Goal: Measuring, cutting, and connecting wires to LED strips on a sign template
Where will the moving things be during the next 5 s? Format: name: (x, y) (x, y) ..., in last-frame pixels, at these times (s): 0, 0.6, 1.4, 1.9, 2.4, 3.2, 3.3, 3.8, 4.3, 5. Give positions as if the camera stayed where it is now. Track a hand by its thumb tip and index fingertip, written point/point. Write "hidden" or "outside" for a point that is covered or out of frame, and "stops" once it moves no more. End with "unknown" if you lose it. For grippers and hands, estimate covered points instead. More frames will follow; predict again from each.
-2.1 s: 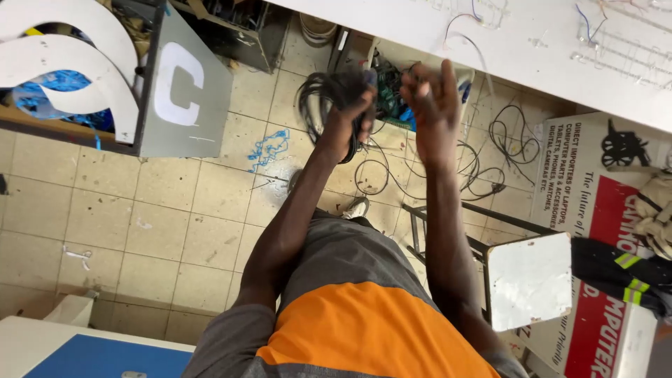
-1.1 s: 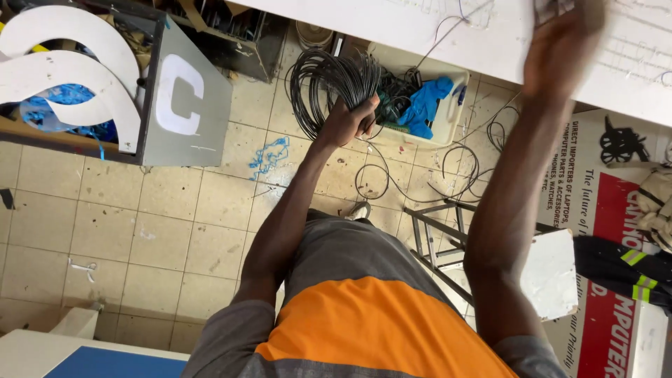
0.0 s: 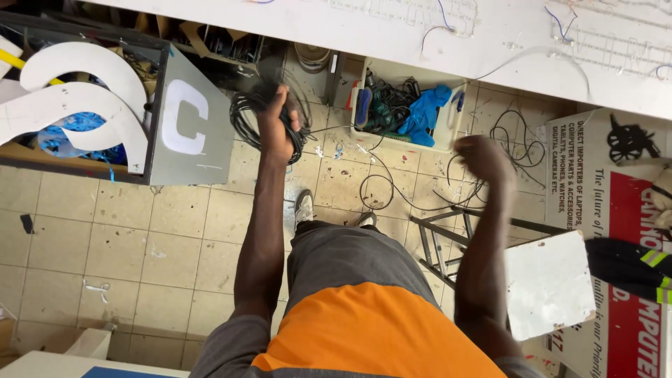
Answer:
coil of black wire: (268, 116) (290, 124) (309, 141) (328, 148) (345, 147) (340, 148) (342, 151) (348, 141) (357, 135) (359, 151)
left hand: (284, 86)/(290, 90) (314, 105)/(327, 92) (304, 193)/(303, 209) (299, 177)/(334, 180) (314, 167)/(355, 176) (298, 185)/(346, 182) (298, 184)/(339, 188) (313, 164)/(354, 160) (324, 133)/(381, 133) (325, 124)/(382, 131)
right hand: (459, 149)/(456, 143) (342, 131)/(339, 134) (359, 125)/(348, 103) (379, 120)/(369, 125) (370, 126)/(371, 131) (375, 143)/(363, 132) (377, 144)/(369, 131) (375, 142)/(370, 146) (392, 110)/(395, 113) (380, 144)/(392, 164)

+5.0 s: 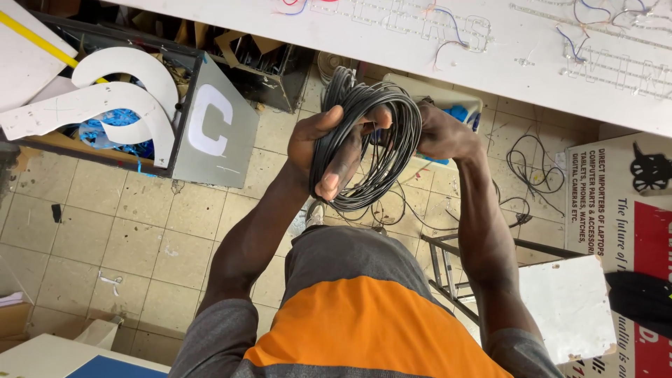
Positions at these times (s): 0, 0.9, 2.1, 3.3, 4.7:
coil of black wire: (365, 139) (380, 100) (271, 80) (281, 78) (293, 126)
left hand: (334, 108)/(385, 112) (340, 47)/(382, 45) (275, 33)/(293, 20) (318, 47)/(325, 78) (313, 88)/(323, 100)
right hand: (387, 138)/(398, 157) (378, 166)/(363, 158) (379, 164)/(370, 167) (447, 138)/(454, 83) (359, 103)/(358, 92)

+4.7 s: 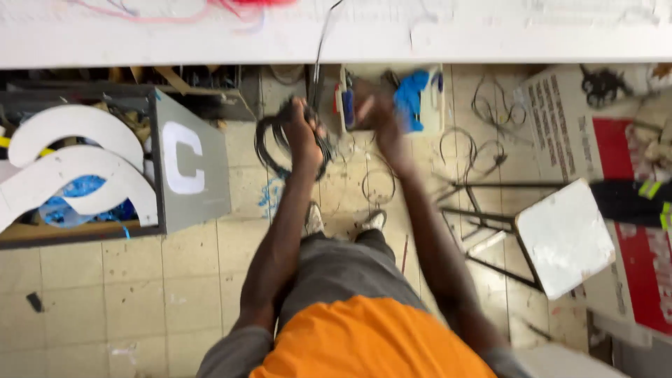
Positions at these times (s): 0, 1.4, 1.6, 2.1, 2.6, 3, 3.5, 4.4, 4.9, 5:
coil of black wire: (288, 142) (257, 166) (254, 158) (246, 158) (243, 150) (288, 132) (339, 128) (336, 129) (343, 132) (345, 131)
left hand: (298, 97)/(310, 106) (258, 128)/(267, 129) (243, 124)/(254, 122) (246, 121)/(258, 123) (259, 122)/(269, 128) (333, 156)/(337, 144) (361, 162)/(353, 179) (357, 159)/(336, 173) (356, 162)/(347, 173) (356, 162)/(344, 169)
right hand: (366, 106)/(360, 95) (372, 125)/(355, 131) (371, 122)/(361, 120) (460, 106)/(443, 110) (359, 153)/(350, 136) (343, 105)/(338, 109) (420, 92)/(407, 104) (403, 103)/(394, 116) (387, 119)/(378, 101) (397, 118)/(387, 106)

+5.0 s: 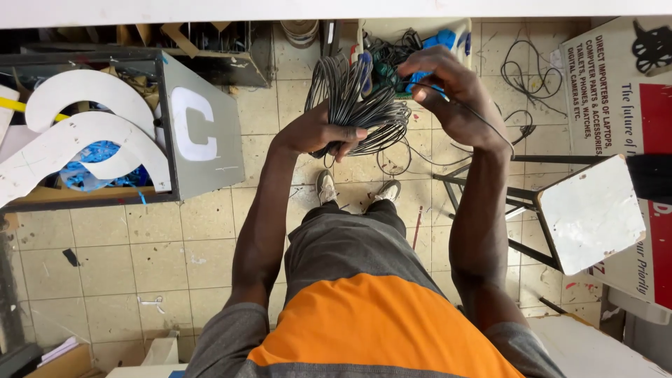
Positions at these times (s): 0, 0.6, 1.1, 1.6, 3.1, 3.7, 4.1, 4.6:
coil of black wire: (355, 105) (349, 106) (361, 104) (328, 65) (219, 29) (228, 28) (288, 33) (193, 13)
left hand: (367, 139)/(354, 146) (360, 126)/(358, 130) (370, 128)/(364, 132) (297, 49)/(309, 61) (163, 36)/(176, 1) (181, 37)/(196, 5) (242, 34)/(259, 10) (133, 37)/outside
right hand: (412, 91)/(401, 76) (442, 88)/(416, 75) (401, 94)/(391, 59) (396, 114)/(382, 109) (473, 118)/(473, 103) (488, 106)/(473, 98) (422, 107)/(439, 80) (528, 129)/(514, 119)

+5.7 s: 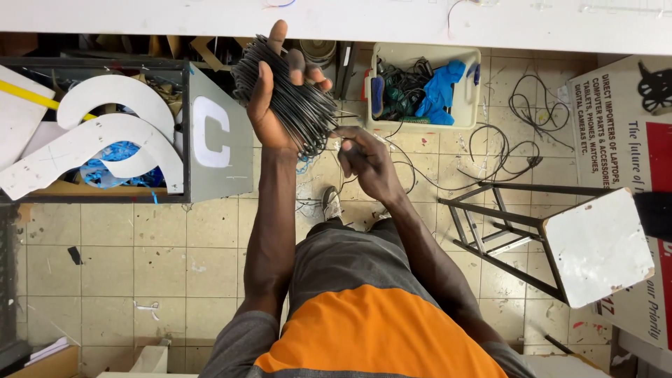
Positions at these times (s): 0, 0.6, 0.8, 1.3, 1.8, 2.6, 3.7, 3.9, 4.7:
coil of black wire: (286, 97) (311, 97) (313, 89) (330, 93) (293, 81) (347, 70) (353, 103) (356, 99) (348, 102)
left hand: (267, 66)/(285, 26) (370, 127)/(376, 104) (349, 116)/(350, 111) (300, 114)/(309, 113) (306, 64)/(324, 48) (347, 96)/(356, 95) (341, 128)/(358, 124) (336, 115)/(359, 117) (322, 113)/(339, 98)
right hand: (346, 142)/(333, 137) (423, 116)/(407, 109) (503, 98)/(484, 93) (414, 139)/(421, 106) (351, 165)/(338, 156) (361, 154)/(363, 124) (404, 170)/(398, 167) (374, 157)/(380, 132) (376, 138)/(378, 133)

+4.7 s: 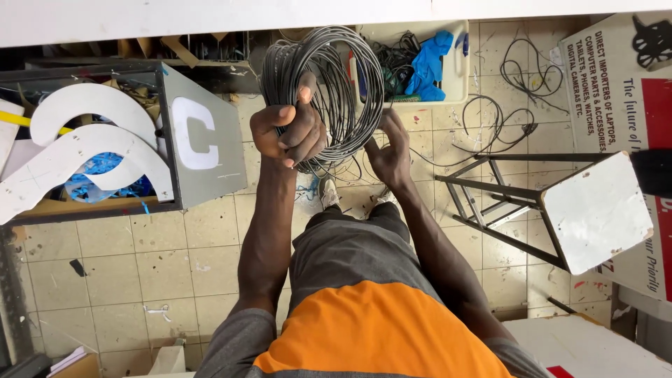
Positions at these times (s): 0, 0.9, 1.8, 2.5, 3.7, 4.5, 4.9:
coil of black wire: (322, 97) (323, 111) (300, 83) (232, 74) (267, 100) (267, 104) (275, 97)
left hand: (297, 110)/(311, 93) (290, 124)/(298, 112) (258, 68)/(259, 58) (282, 60)/(288, 57) (295, 58)/(296, 65) (285, 57)/(298, 69) (315, 63)/(319, 60)
right hand: (359, 126)/(360, 122) (376, 96)/(347, 97) (333, 147)/(334, 147) (382, 206)/(339, 157) (352, 147)/(342, 131) (341, 122)/(351, 83) (359, 101)/(353, 113)

